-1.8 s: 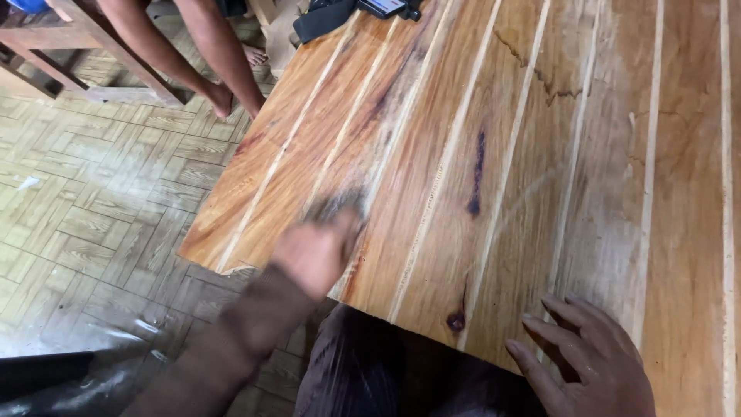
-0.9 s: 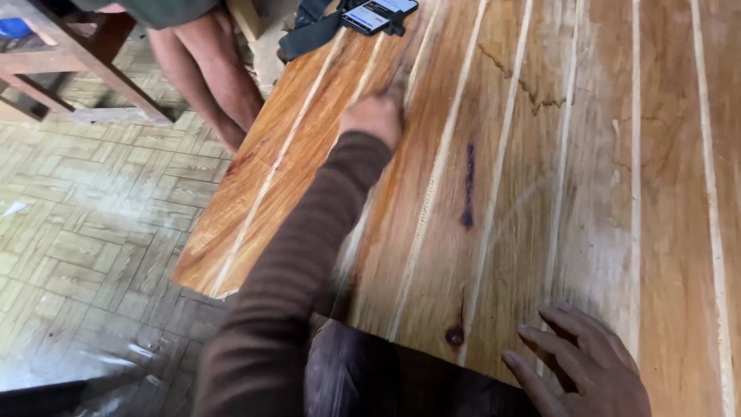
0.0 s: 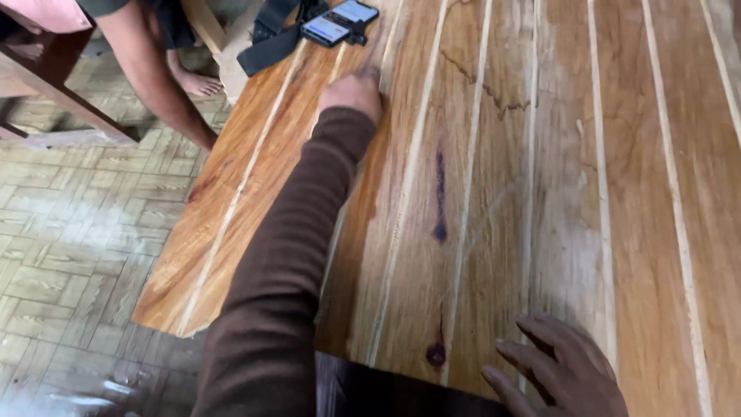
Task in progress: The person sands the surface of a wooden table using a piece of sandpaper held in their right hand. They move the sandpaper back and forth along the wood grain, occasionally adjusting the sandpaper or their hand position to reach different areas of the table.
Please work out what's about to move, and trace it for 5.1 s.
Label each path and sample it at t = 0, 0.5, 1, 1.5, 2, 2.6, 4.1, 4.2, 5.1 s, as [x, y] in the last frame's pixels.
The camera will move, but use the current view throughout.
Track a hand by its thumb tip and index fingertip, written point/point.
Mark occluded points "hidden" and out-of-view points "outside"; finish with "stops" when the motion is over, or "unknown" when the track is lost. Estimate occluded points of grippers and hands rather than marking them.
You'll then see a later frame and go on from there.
folded reddish-brown sandpaper: [370, 73] [311, 271] [363, 101] [364, 102] [281, 265] [278, 177] [320, 91] [305, 129] [319, 92]
left hand: [369, 93]/[375, 81] [297, 293]/[317, 275] [354, 124]/[366, 101] [356, 123]/[367, 95] [287, 288]/[281, 283] [264, 195]/[283, 175] [328, 116]/[320, 99] [310, 150]/[311, 126] [316, 109]/[323, 98]
right hand: [488, 366]/[505, 345] [498, 387]/[510, 359] [491, 378]/[504, 354] [494, 375]/[508, 350] [499, 397]/[511, 372] [495, 372]/[504, 345] [493, 349]/[502, 333] [491, 353]/[504, 337] [503, 348]/[508, 331]

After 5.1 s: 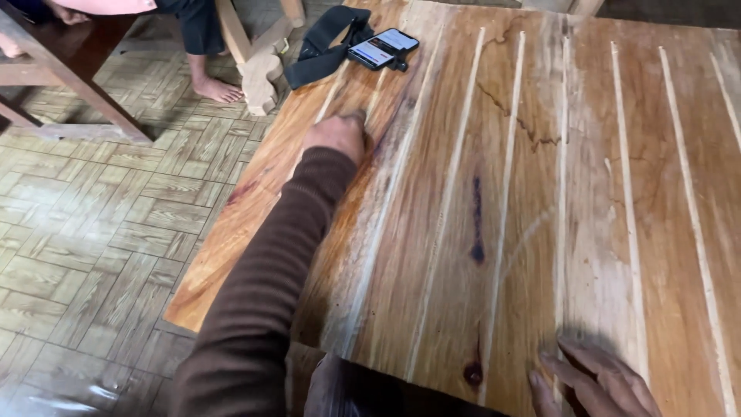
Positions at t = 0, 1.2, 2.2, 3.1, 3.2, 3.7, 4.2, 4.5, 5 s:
folded reddish-brown sandpaper: [360, 116] [451, 384] [523, 348] [481, 327] [478, 305] [473, 278] [493, 133] [504, 107] [482, 332]
left hand: [356, 131]/[361, 121] [439, 378]/[452, 374] [264, 271]/[236, 233] [263, 277]/[248, 242] [263, 277]/[248, 242] [260, 276]/[251, 245] [270, 273]/[255, 237] stops
right hand: [538, 370]/[544, 353] outside/[448, 368] [498, 356]/[526, 346] [469, 324]/[481, 325] [469, 312]/[482, 318] [468, 285]/[486, 277] [484, 144]/[498, 143] [497, 117]/[512, 113] [472, 336]/[485, 324]

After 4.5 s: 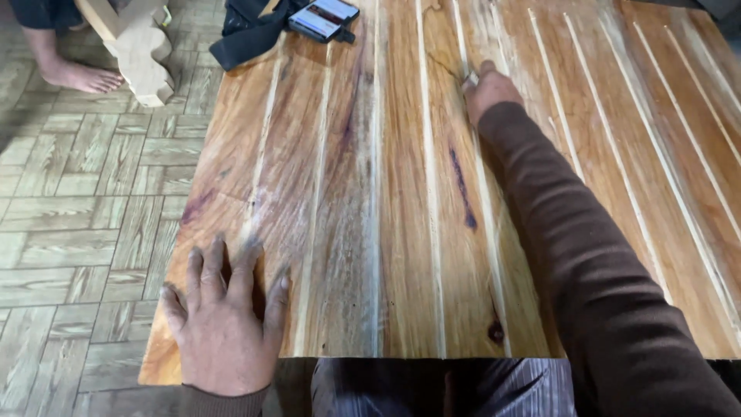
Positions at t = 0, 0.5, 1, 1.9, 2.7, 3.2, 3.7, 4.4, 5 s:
folded reddish-brown sandpaper: [471, 76] [505, 289] [485, 168] [544, 195] [551, 249] [518, 98] [560, 273] [519, 88] [588, 298]
left hand: [287, 282]/[253, 245] [290, 285]/[257, 249] [294, 288]/[261, 254] [294, 287]/[260, 252] [293, 283]/[261, 250] [292, 284]/[260, 245] [295, 284]/[261, 245] [292, 286]/[262, 249] [384, 305]/[367, 269]
right hand: [468, 87]/[477, 82] [499, 295]/[504, 282] [486, 181]/[489, 172] [542, 208]/[542, 218] [551, 259]/[551, 259] [513, 100]/[519, 103] [558, 279]/[560, 271] [520, 96]/[529, 91] [581, 307]/[587, 305]

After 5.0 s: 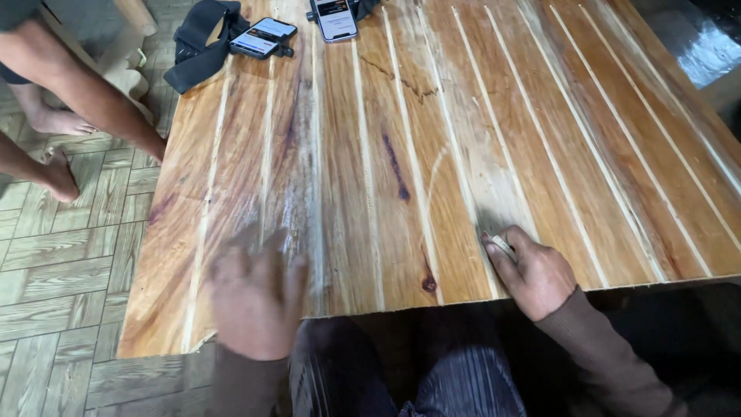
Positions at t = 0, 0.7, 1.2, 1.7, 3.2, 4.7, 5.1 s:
folded reddish-brown sandpaper: [498, 242] [453, 206] [456, 239] [434, 229] [438, 272] [420, 241] [413, 157]
left hand: [303, 257]/[287, 230] [457, 254]/[445, 191] [457, 235]/[455, 217] [433, 212]/[416, 202] [457, 296]/[432, 250] [418, 254]/[432, 228] [407, 171]/[423, 168]
right hand: [491, 250]/[500, 249] [459, 221]/[465, 204] [464, 239]/[467, 210] [453, 254]/[465, 244] [536, 263]/[540, 241] [521, 253]/[523, 244] [521, 252]/[522, 242]

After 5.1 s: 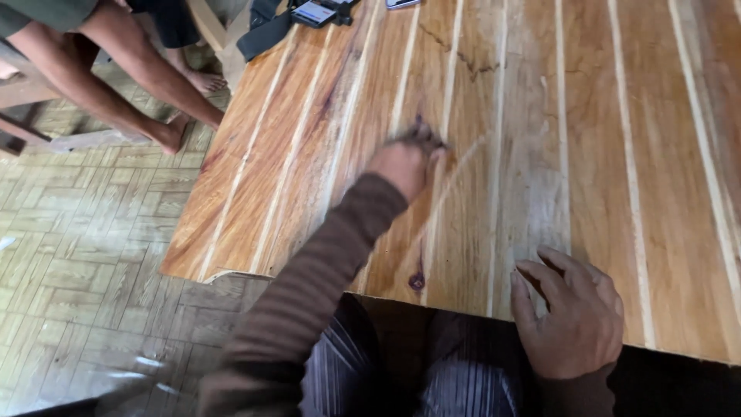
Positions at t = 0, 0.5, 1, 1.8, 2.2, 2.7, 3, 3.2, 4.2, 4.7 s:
folded reddish-brown sandpaper: [431, 145] [418, 287] [440, 158] [440, 98] [419, 271] [437, 105] [420, 255] [415, 306] [427, 188] [459, 265]
left hand: [419, 159]/[443, 159] [424, 307]/[429, 278] [447, 172]/[453, 168] [450, 104]/[446, 102] [420, 295]/[430, 261] [443, 113]/[438, 107] [402, 269]/[434, 241] [416, 326]/[422, 293] [436, 203]/[442, 196] [466, 280]/[471, 266]

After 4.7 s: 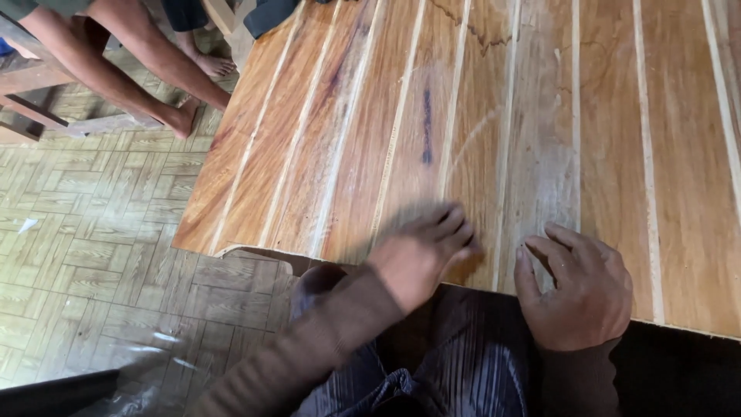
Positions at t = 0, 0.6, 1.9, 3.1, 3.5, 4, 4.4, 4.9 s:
folded reddish-brown sandpaper: [461, 237] [483, 251] [493, 90] [491, 115] [483, 140] [502, 79] [524, 184] [556, 78]
left hand: [468, 252]/[474, 238] [494, 261]/[492, 234] [502, 97]/[496, 97] [481, 131]/[501, 118] [455, 154]/[497, 154] [486, 89]/[513, 89] [513, 197]/[544, 194] [546, 87]/[555, 82]
right hand: [525, 249]/[529, 241] [559, 251]/[558, 229] [557, 260]/[546, 242] stops

